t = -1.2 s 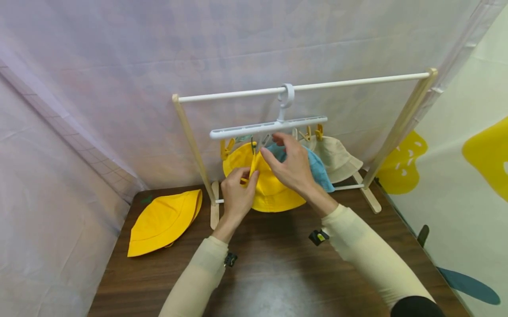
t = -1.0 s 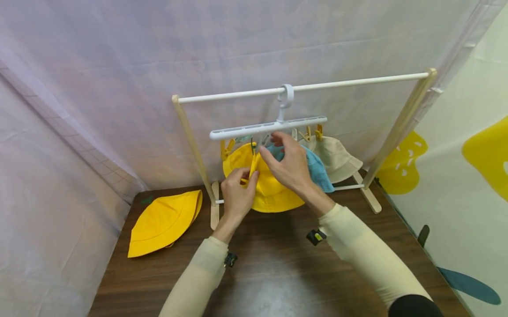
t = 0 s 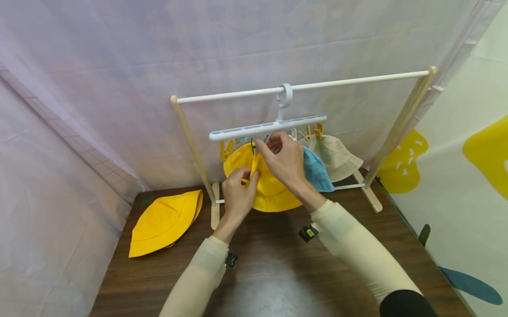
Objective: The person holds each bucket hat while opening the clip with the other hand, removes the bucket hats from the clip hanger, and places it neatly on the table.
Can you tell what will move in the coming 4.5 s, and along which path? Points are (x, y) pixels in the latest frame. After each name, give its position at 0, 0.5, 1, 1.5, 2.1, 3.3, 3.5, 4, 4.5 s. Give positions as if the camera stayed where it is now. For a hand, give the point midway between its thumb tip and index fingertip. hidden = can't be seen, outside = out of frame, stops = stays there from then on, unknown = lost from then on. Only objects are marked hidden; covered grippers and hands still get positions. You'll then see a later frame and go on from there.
yellow bucket hat: (264, 180) (264, 181) (264, 181) (264, 182) (264, 184) (258, 194) (257, 194) (255, 195) (253, 198)
left hand: (264, 171) (264, 172) (263, 172) (264, 172) (262, 174) (257, 183) (255, 184) (254, 186) (252, 187)

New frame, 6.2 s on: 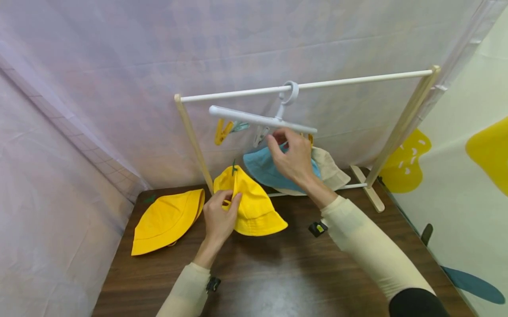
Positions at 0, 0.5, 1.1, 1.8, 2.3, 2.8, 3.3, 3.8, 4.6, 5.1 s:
yellow bucket hat: (249, 203) (248, 206) (247, 209) (244, 216) (241, 220) (236, 225) (231, 228) (229, 237) (228, 251) (222, 256)
left hand: (247, 192) (245, 194) (244, 197) (241, 203) (239, 207) (233, 210) (228, 215) (226, 222) (227, 238) (229, 242)
right hand: (277, 138) (290, 137) (307, 132) (310, 130) (307, 130) (305, 131) (308, 132) stops

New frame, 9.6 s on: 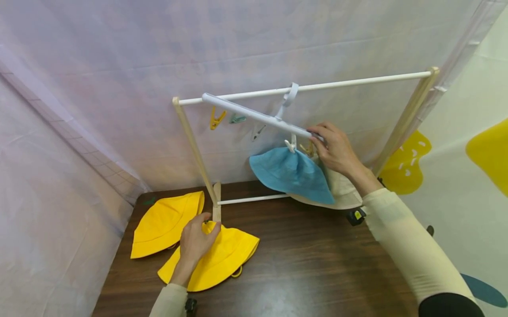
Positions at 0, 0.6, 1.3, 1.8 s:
left hand: (224, 217) (231, 214) (239, 208) (246, 202)

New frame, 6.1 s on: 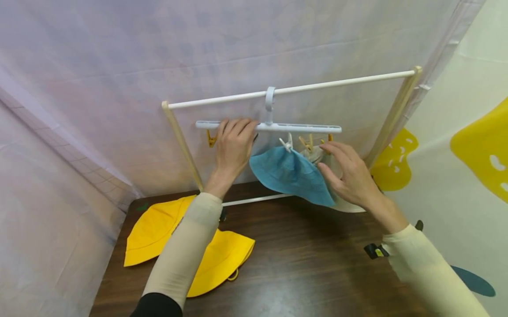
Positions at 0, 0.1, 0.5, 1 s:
right hand: (326, 156) (326, 160) (323, 170) (323, 173)

